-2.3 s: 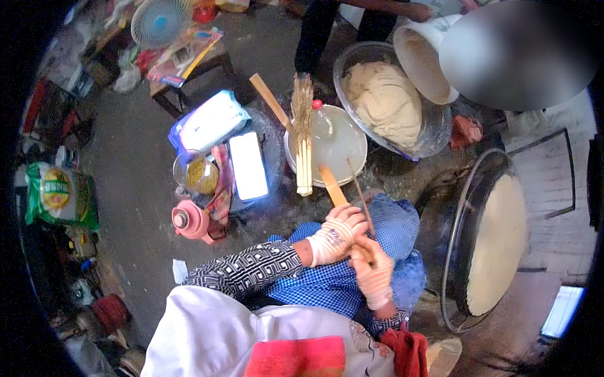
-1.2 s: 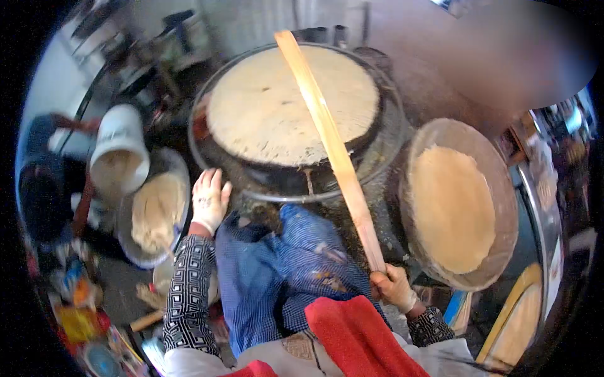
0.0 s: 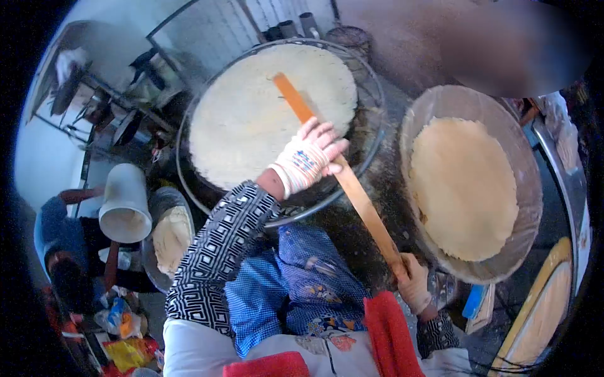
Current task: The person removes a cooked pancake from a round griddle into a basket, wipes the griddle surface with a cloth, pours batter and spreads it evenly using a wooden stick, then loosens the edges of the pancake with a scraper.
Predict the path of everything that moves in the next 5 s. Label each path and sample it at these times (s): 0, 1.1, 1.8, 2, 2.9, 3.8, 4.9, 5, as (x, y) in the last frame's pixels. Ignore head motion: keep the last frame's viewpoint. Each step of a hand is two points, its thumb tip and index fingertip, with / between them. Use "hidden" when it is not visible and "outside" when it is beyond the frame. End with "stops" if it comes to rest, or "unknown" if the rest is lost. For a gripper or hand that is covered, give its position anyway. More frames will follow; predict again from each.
long flat wooden spreading stick: (345, 176) (225, 192) (311, 170) (272, 182) (235, 186) (222, 197) (244, 187) (237, 194)
left hand: (339, 169)/(345, 142) (219, 189)/(205, 165) (307, 167)/(299, 131) (267, 178)/(255, 146) (229, 180)/(217, 152) (283, 269)/(275, 248) (240, 185)/(227, 156) (233, 191)/(218, 163)
right hand: (393, 265)/(397, 257) (270, 243)/(271, 224) (346, 251)/(346, 234) (316, 253)/(317, 236) (268, 243)/(273, 225) (284, 256)/(281, 234) (279, 240)/(279, 223) (274, 241)/(271, 222)

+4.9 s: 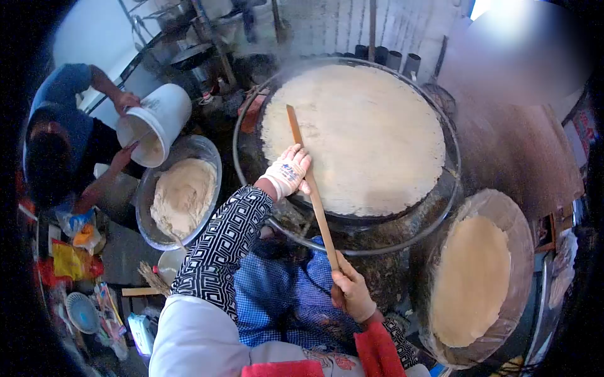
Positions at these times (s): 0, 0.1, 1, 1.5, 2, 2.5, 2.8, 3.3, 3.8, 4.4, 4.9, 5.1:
long flat wooden spreading stick: (316, 200) (304, 202) (297, 224) (403, 228) (326, 213) (314, 178) (287, 185) (413, 244) (343, 206) (406, 243) (357, 216) (316, 219)
left hand: (307, 193)/(308, 156) (296, 194)/(295, 157) (320, 277)/(314, 225) (399, 238)/(406, 197) (321, 224)/(321, 178) (276, 221)/(272, 218) (313, 254)/(308, 241) (406, 259)/(425, 214) (335, 193)/(335, 157) (404, 259)/(420, 210) (349, 208)/(355, 168) (311, 217)/(310, 171)
right hand: (334, 272)/(335, 253) (325, 269)/(328, 248) (341, 314)/(347, 291) (411, 305)/(401, 289) (352, 288)/(350, 268) (327, 244)/(335, 225) (311, 253)/(317, 233) (377, 333)/(385, 319) (363, 275)/(357, 257) (361, 329)/(374, 313) (361, 297)/(362, 279) (332, 300)/(338, 280)

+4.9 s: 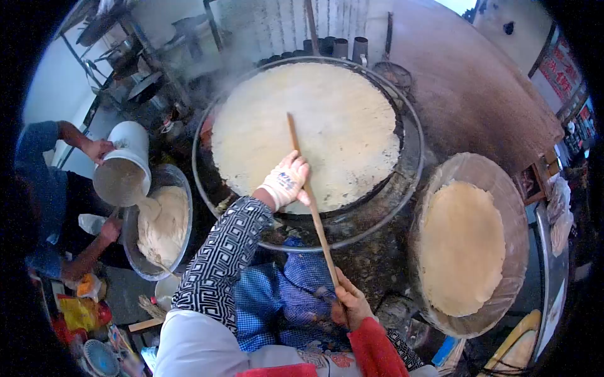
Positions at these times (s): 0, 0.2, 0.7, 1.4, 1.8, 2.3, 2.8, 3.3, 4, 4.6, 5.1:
long flat wooden spreading stick: (315, 212) (274, 225) (373, 254) (308, 185) (411, 158) (331, 242) (347, 213) (248, 240) (295, 188) (232, 249) (374, 237)
left hand: (308, 205)/(306, 165) (271, 222)/(262, 178) (370, 254)/(381, 211) (239, 237)/(231, 217) (263, 247)/(250, 233) (330, 278)/(319, 247) (340, 196)/(341, 160) (253, 243)/(231, 202) (303, 168)/(296, 139) (239, 247)/(215, 209) (370, 226)/(369, 188)
right hand: (335, 290)/(336, 272) (309, 298)/(312, 277) (379, 333)/(381, 320) (377, 240)/(373, 216) (406, 220)/(419, 200) (364, 322)/(369, 297) (367, 284)/(363, 268) (308, 310)/(305, 287) (332, 250)/(325, 239) (300, 308)/(302, 286) (387, 312)/(383, 294)

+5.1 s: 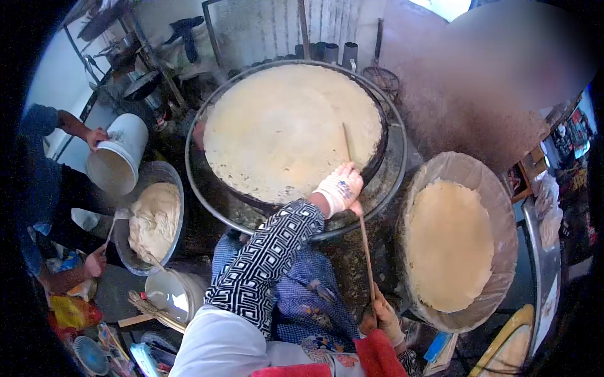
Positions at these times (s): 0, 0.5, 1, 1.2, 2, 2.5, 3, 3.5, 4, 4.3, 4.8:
long flat wooden spreading stick: (361, 221) (286, 207) (304, 199) (415, 191) (224, 286) (178, 313) (182, 318) stops
blue scraper: (436, 346) (436, 346) (436, 346) (436, 346) (436, 346) (436, 346) (436, 346) (431, 334) (331, 270) (299, 210) (282, 213)
left hand: (357, 215)/(356, 180) (277, 200)/(268, 170) (240, 237)/(234, 227) (285, 256)/(275, 246) (294, 310)/(290, 299) (231, 375)/(239, 364) (304, 341)/(308, 337) (356, 345)/(359, 337) (290, 331)/(292, 322) (231, 296)/(230, 283) (159, 209)/(161, 196)
right hand: (377, 300)/(373, 284) (326, 278)/(321, 260) (351, 269)/(352, 246) (406, 250)/(415, 230) (265, 323)/(255, 297) (159, 333)/(155, 314) (387, 317)/(393, 310) (431, 340)/(440, 345) (347, 271)/(341, 260) (317, 215)/(308, 201) (302, 212)/(294, 202)

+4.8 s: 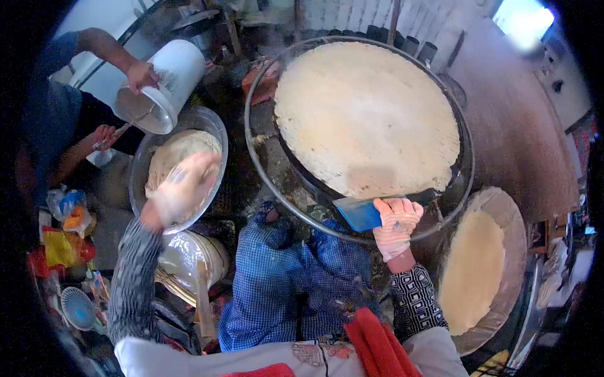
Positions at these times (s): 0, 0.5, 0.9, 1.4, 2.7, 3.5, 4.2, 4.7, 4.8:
blue scraper: (363, 213) (353, 207) (375, 230) (400, 236) (336, 189) (298, 173) (299, 177) (304, 169) (303, 170)
left hand: (212, 176)/(217, 159) (252, 160)/(250, 158) (359, 322)/(361, 310) (361, 344)/(372, 333) (310, 313)/(302, 306) (275, 277)/(272, 256) (335, 239)/(332, 239) (277, 201)/(273, 196) (247, 168)/(244, 165)
right hand: (380, 215)/(377, 203) (378, 204)/(380, 204) (367, 211)/(367, 209) (378, 204)/(377, 204) (367, 186)/(360, 177) (337, 177)/(327, 166) (339, 185)/(330, 173) (340, 175)/(334, 163) (340, 176)/(335, 165)

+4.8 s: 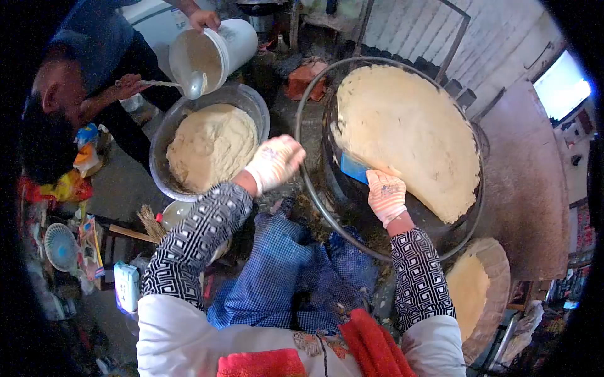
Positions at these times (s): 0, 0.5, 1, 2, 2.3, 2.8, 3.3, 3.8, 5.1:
blue scraper: (356, 169) (407, 226) (353, 169) (347, 122) (348, 123) (349, 123) (356, 121) (363, 120) (372, 179)
large thin pale pancake: (408, 139) (393, 136) (401, 119) (414, 125) (411, 126) (406, 120) (413, 127) (415, 136) (411, 136)
round rotating griddle with metal ring: (394, 156) (386, 151) (394, 139) (394, 139) (394, 139) (389, 143) (390, 153) stops
left hand: (300, 156)/(297, 153) (306, 181)/(306, 164) (386, 263)/(392, 251) (372, 283)/(380, 272) (348, 249)/(353, 234) (300, 180)/(300, 167) (352, 277)/(346, 271) (299, 252)/(300, 233) (306, 265)/(307, 246)
right hand: (373, 185)/(370, 175) (423, 228)/(417, 222) (369, 180)/(366, 168) (360, 138)/(360, 134) (361, 138)/(361, 134) (362, 138)/(362, 133) (367, 134)/(368, 131) (373, 134)/(373, 132) (386, 192)/(385, 178)

